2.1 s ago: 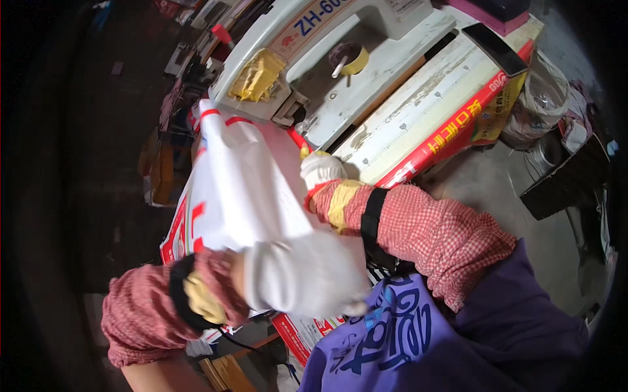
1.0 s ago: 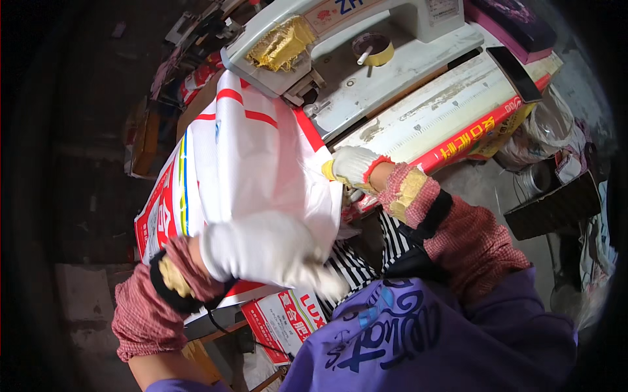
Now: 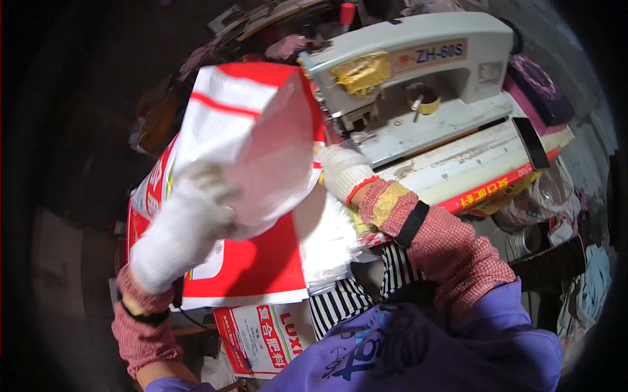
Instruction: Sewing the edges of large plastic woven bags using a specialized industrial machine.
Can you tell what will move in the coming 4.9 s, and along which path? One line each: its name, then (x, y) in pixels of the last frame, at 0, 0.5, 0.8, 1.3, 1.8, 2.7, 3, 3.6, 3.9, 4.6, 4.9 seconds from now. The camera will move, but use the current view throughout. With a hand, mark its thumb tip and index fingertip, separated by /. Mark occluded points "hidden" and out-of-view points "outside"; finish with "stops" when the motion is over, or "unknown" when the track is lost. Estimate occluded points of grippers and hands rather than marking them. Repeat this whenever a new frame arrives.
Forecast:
red and white woven bag: (221, 142) (166, 193) (175, 208) (178, 221) (197, 270) (216, 308) (205, 310) (240, 357) (270, 347) (267, 337) (276, 339)
left hand: (220, 218)/(219, 212) (182, 252)/(150, 233) (151, 216)/(149, 208) (169, 285)/(157, 270) (238, 353)/(246, 336) (267, 374)/(280, 360) (264, 362)/(273, 350) outside outside (290, 372)/(296, 376) (305, 372)/(301, 375)
right hand: (323, 170)/(320, 154) (296, 161)/(291, 164) (325, 162)/(315, 157) (306, 219)/(305, 222) (282, 351)/(281, 342) (321, 220)/(315, 217) (326, 172)/(317, 163) (307, 304)/(298, 300) (318, 278)/(312, 273) (341, 291)/(330, 287) (325, 316)/(317, 310)

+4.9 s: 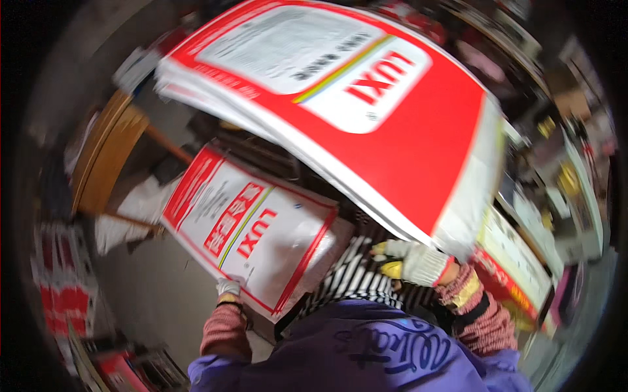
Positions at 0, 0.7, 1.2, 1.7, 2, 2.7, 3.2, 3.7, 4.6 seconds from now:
red and white woven bag: (245, 227) (259, 249) stops
red and white woven bag: (358, 83) (364, 90) (360, 88) (365, 84) (354, 79) (359, 83) (373, 89) (339, 108) (310, 127)
left hand: (235, 278)/(228, 276) (435, 199)/(432, 192) (434, 208)/(437, 186) (447, 179)/(441, 181) (445, 162)/(442, 162) (471, 192)/(466, 184) (455, 152)/(453, 141) (346, 321)/(355, 318) (488, 106)/(482, 101)
right hand: (383, 271)/(375, 258) (479, 209)/(474, 206) (463, 202)/(462, 188) (470, 189)/(466, 185) (484, 198)/(479, 202) (458, 168)/(452, 178) (364, 287)/(357, 266) (476, 138)/(472, 130) (401, 159)/(402, 156)

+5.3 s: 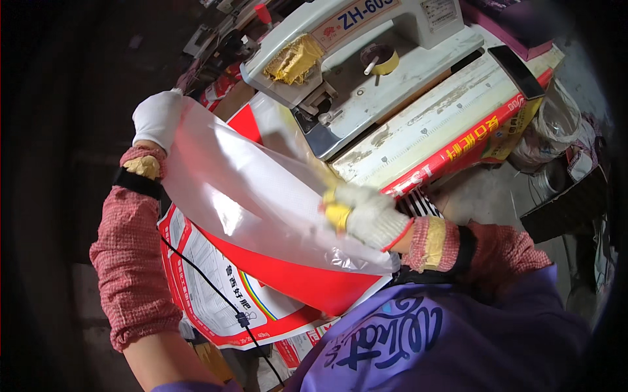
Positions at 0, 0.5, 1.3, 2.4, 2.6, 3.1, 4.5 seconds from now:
red and white woven bag: (260, 250) (264, 260) (309, 233) (306, 229) (307, 206) (290, 201) (274, 170)
left hand: (178, 100)/(174, 103) (192, 99)/(187, 103) (288, 124)/(291, 120) (302, 131)/(304, 121) (274, 96)/(275, 89) (246, 85)/(245, 79) (319, 207)/(343, 144)
right hand: (328, 220)/(322, 206) (319, 219)/(320, 202) (408, 213)/(406, 212) (404, 235)/(397, 205) (360, 188)/(354, 164) (327, 153)/(329, 151) (324, 150)/(323, 146)

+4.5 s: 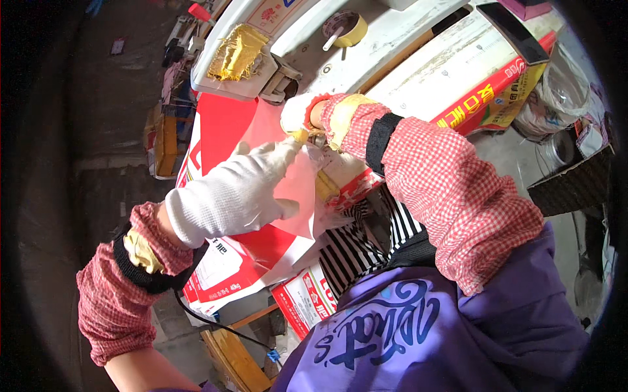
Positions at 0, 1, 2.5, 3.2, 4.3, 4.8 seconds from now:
red and white woven bag: (245, 167) (239, 180) (212, 180) (200, 175) (215, 208) (236, 184)
left hand: (282, 208)/(300, 136) (324, 288)/(335, 275) (295, 280)/(310, 265) (191, 300)/(189, 291) (351, 298)/(345, 293) (165, 201)/(161, 183)
right hand: (302, 132)/(303, 128) (294, 198)/(282, 184) (295, 118)/(307, 121) (295, 150)/(298, 115) (291, 142)/(298, 132) (295, 134)/(305, 133)

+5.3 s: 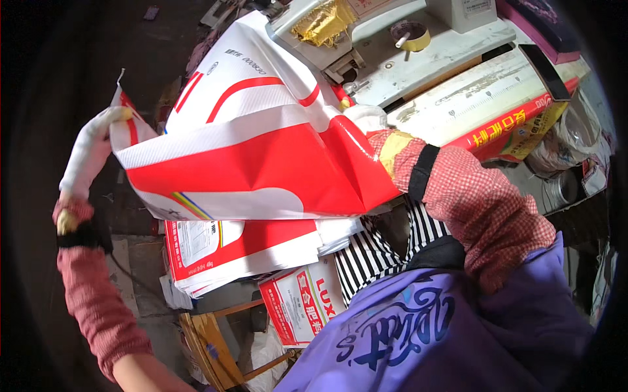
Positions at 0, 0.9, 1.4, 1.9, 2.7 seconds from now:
red and white woven bag: (245, 152) (263, 208) (305, 211) (289, 192) (288, 197)
left hand: (118, 135)/(125, 119) (202, 308)/(203, 303) (244, 249)/(243, 231) (313, 265)/(321, 255) (413, 298)/(373, 288)
right hand: (352, 111)/(360, 116) (350, 124)/(348, 111) (391, 228)/(383, 214) (381, 236)/(391, 248) (352, 143)/(359, 125)

